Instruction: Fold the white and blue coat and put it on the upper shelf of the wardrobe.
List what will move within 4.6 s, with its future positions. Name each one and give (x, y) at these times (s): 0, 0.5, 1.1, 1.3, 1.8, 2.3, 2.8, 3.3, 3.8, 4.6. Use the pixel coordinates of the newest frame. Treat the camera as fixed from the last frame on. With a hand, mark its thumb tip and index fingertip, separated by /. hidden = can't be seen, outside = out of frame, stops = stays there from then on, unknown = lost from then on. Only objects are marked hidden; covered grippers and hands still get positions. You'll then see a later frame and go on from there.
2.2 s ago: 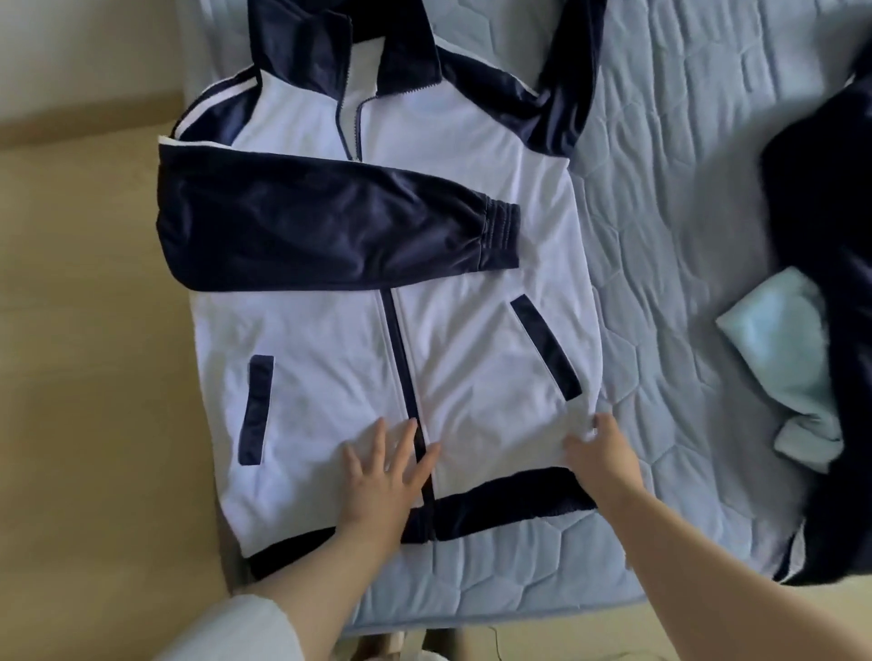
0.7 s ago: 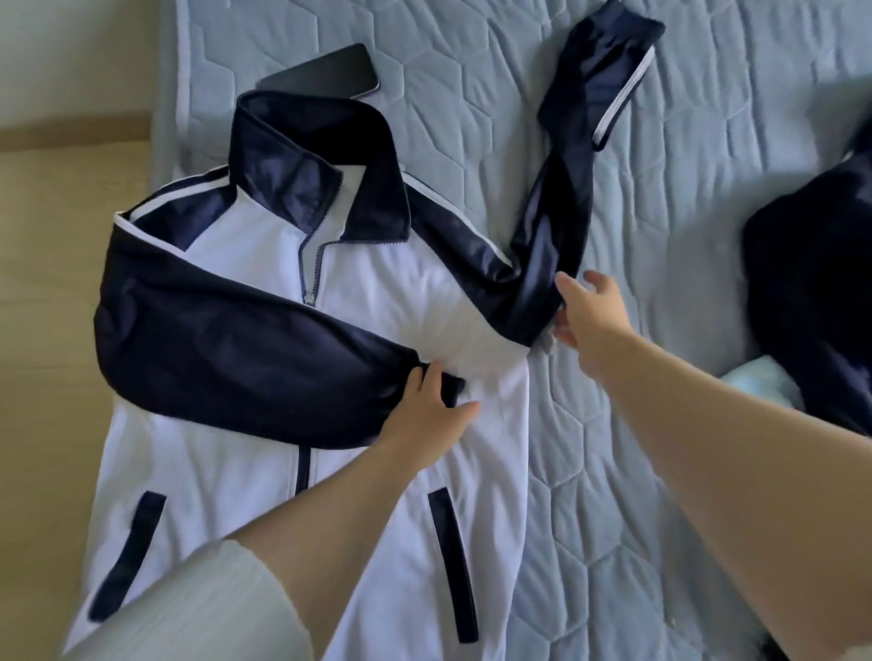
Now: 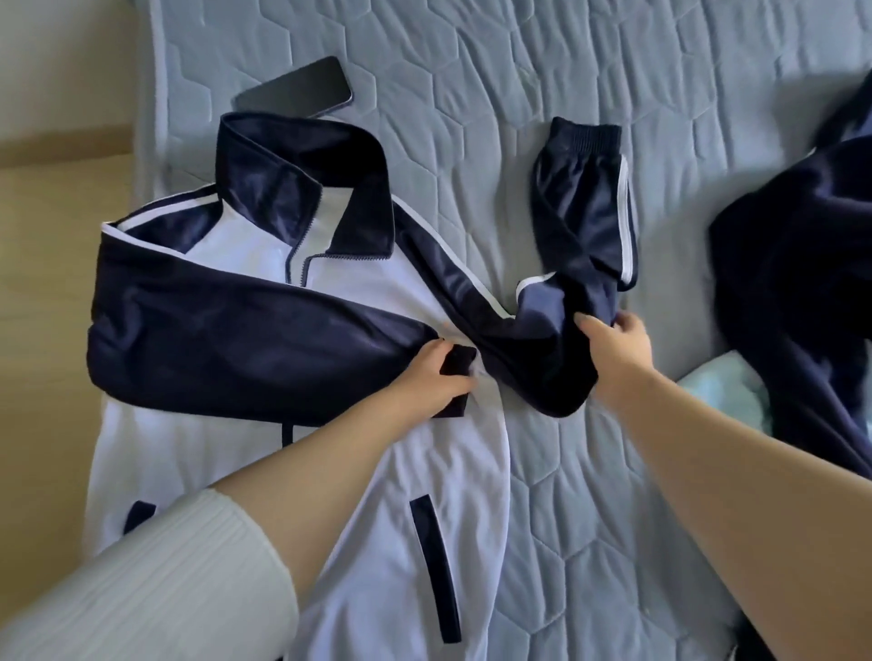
white and navy zip jacket: (300, 402) (299, 400) (276, 440) (263, 433) (261, 427) (272, 432) (291, 429) (294, 412) (291, 410) (298, 404)
left hand: (479, 371)/(466, 341) (390, 308)/(409, 324) (282, 380)/(313, 350) (137, 330)/(144, 304) (124, 374)/(115, 298) (162, 321)/(139, 337) (198, 350)/(192, 338) (147, 339)/(146, 342) (103, 322)/(124, 275) (265, 382)/(288, 334)
right hand: (577, 316)/(586, 310) (468, 442)/(417, 423) (360, 444)/(347, 407) (338, 455)/(344, 435) (296, 391)/(318, 395) (414, 407)/(431, 377) (385, 352)/(402, 328) (328, 380)/(336, 346) (346, 364)/(347, 317) (470, 250)/(476, 262)

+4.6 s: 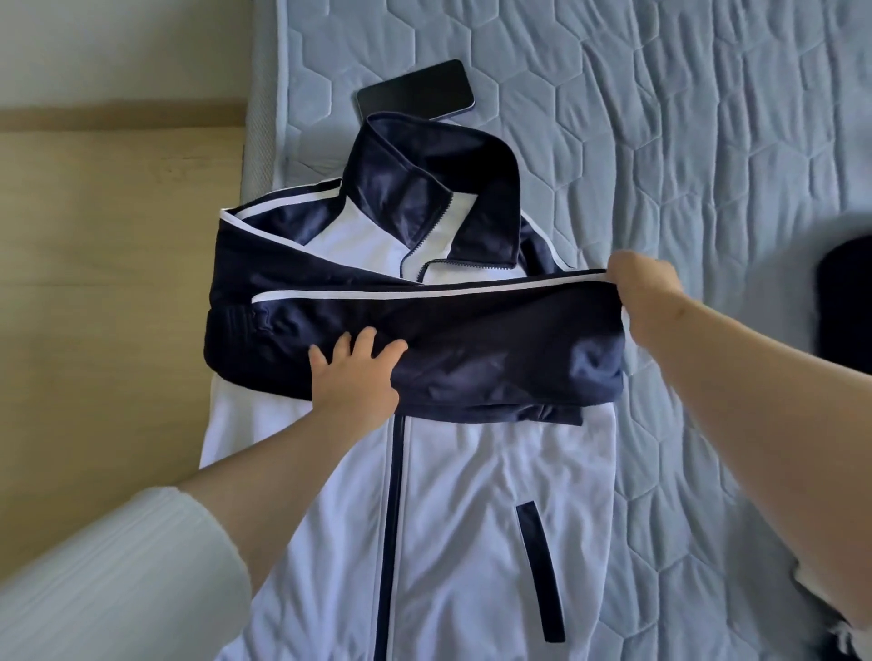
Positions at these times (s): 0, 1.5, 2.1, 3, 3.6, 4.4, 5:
white and navy zip jacket: (406, 402) (408, 392) (403, 406) (402, 419) (398, 442) (355, 617) (395, 467)
left hand: (380, 379)/(400, 333) (373, 361)/(375, 318) (319, 646)/(341, 602) outside/(376, 618) outside outside (179, 423)/(204, 415)
right hand: (611, 272)/(605, 281) (419, 215)/(425, 190) (476, 596)/(460, 565) outside/(453, 635) outside outside (640, 495)/(613, 459)

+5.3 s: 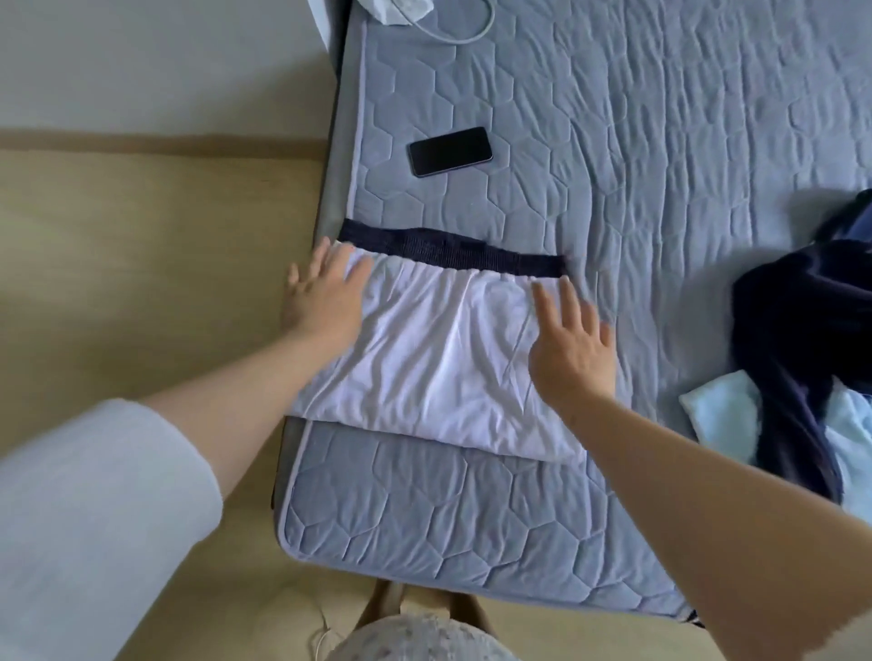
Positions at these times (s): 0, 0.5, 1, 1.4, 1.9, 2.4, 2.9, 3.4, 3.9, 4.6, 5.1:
white and navy zip jacket: (447, 348) (436, 342) (447, 344) (468, 366) (484, 404) (473, 394) (469, 398) (493, 296) (456, 393) (463, 421) (469, 419)
left hand: (339, 291)/(363, 251) (375, 411)/(387, 375) (413, 321)/(412, 269) (449, 312)/(453, 244) (455, 353)/(444, 321) (434, 310)/(420, 291) (441, 324)/(435, 321) (410, 187)/(406, 202) (347, 429)/(342, 423) (377, 402)/(371, 394) (388, 404)/(372, 416)
right hand: (548, 340)/(541, 276) (485, 441)/(485, 434) (446, 426)/(444, 434) (520, 425)/(527, 424) (532, 434)/(525, 438) (520, 436)/(523, 439) (507, 452)/(516, 442) (610, 310)/(602, 309) (546, 421)/(550, 427) (551, 430)/(553, 430) (527, 407)/(549, 415)

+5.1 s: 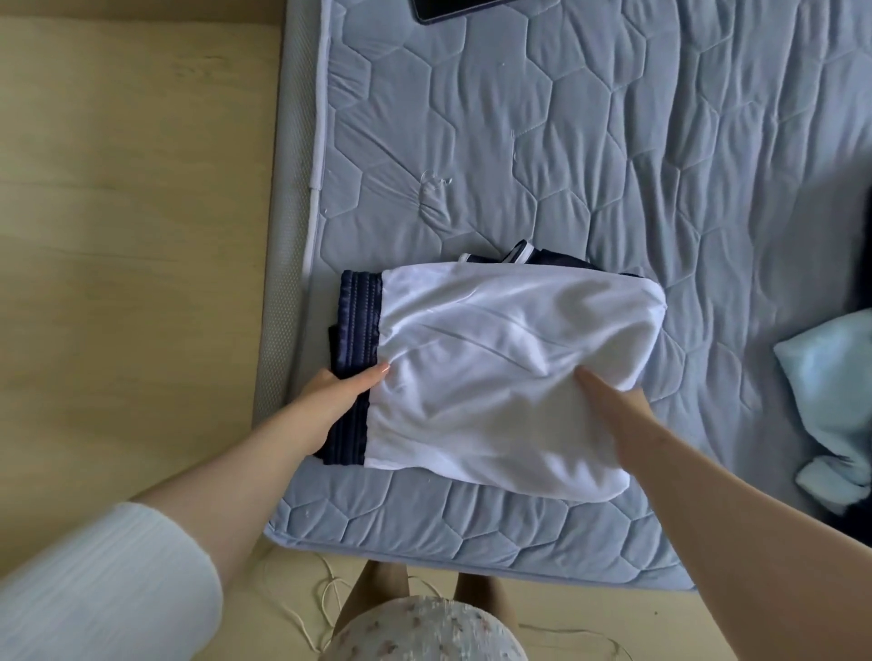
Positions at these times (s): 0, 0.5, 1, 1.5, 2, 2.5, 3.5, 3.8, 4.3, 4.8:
white and navy zip jacket: (493, 375) (430, 397) hidden hidden hidden hidden hidden hidden hidden hidden
left hand: (389, 360)/(368, 374) (297, 369)/(292, 372) unknown
right hand: (575, 363)/(598, 370) (516, 369)/(532, 360) outside unknown

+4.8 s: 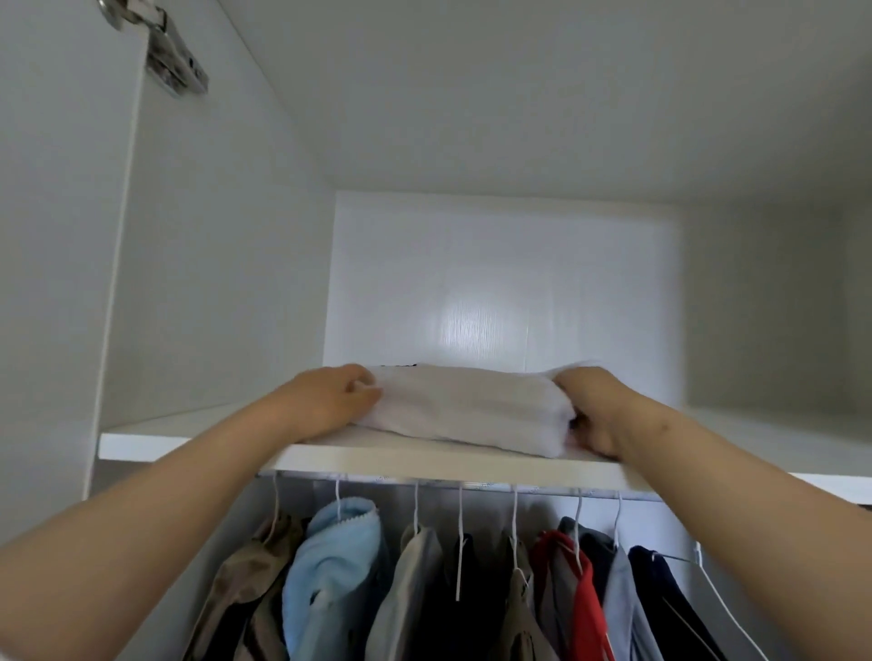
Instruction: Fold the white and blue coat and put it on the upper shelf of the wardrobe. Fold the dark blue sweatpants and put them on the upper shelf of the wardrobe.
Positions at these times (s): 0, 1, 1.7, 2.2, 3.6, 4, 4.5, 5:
white and navy zip jacket: (456, 406) (293, 398) (268, 394) (222, 411) hidden hidden hidden hidden
left hand: (378, 380)/(376, 379) (219, 385)/(246, 386) (217, 387)/(228, 379) (281, 579)/(281, 505) unknown
right hand: (544, 387)/(532, 386) (352, 421)/(346, 382) (303, 411)/(328, 371) (306, 561)/(352, 457) unknown

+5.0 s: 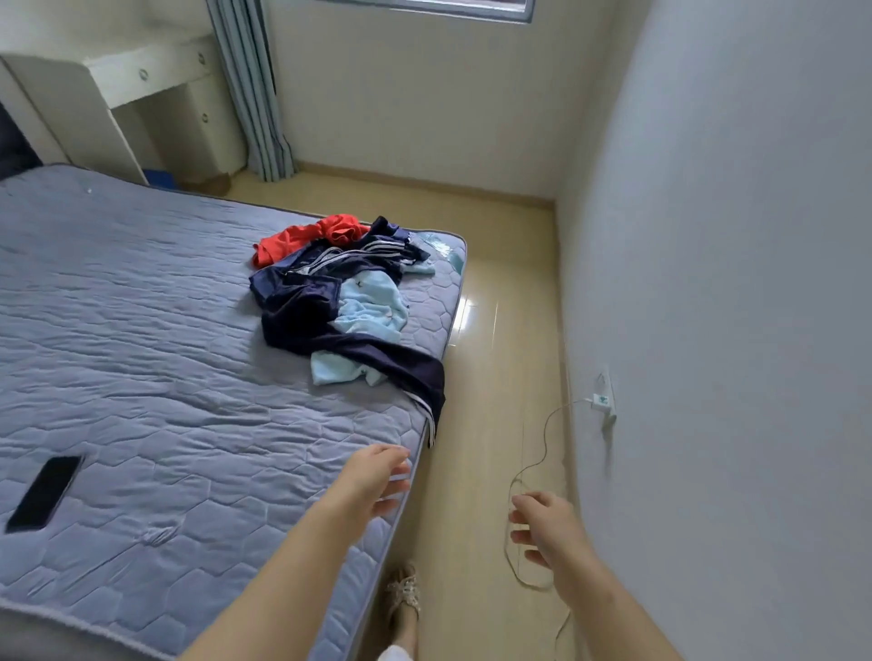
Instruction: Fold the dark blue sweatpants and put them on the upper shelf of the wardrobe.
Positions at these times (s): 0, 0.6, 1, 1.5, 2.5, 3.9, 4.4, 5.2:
dark blue striped sweatpants: (311, 322) (311, 322) (311, 322) (311, 322) (306, 320) (291, 216) (241, 49) (247, 141)
left hand: (404, 450)/(409, 457) (404, 274)/(411, 275) (393, 255)/(399, 253) (351, 243)/(355, 240) (318, 283)/(304, 305) (249, 129)/(248, 77) outside (107, 27)/(110, 9)
right hand: (513, 497)/(506, 504) (468, 288)/(465, 289) (446, 252)/(446, 253) (397, 228)/(395, 231) (379, 267)/(377, 267) (279, 179)/(260, 168) outside (218, 9)/(215, 4)

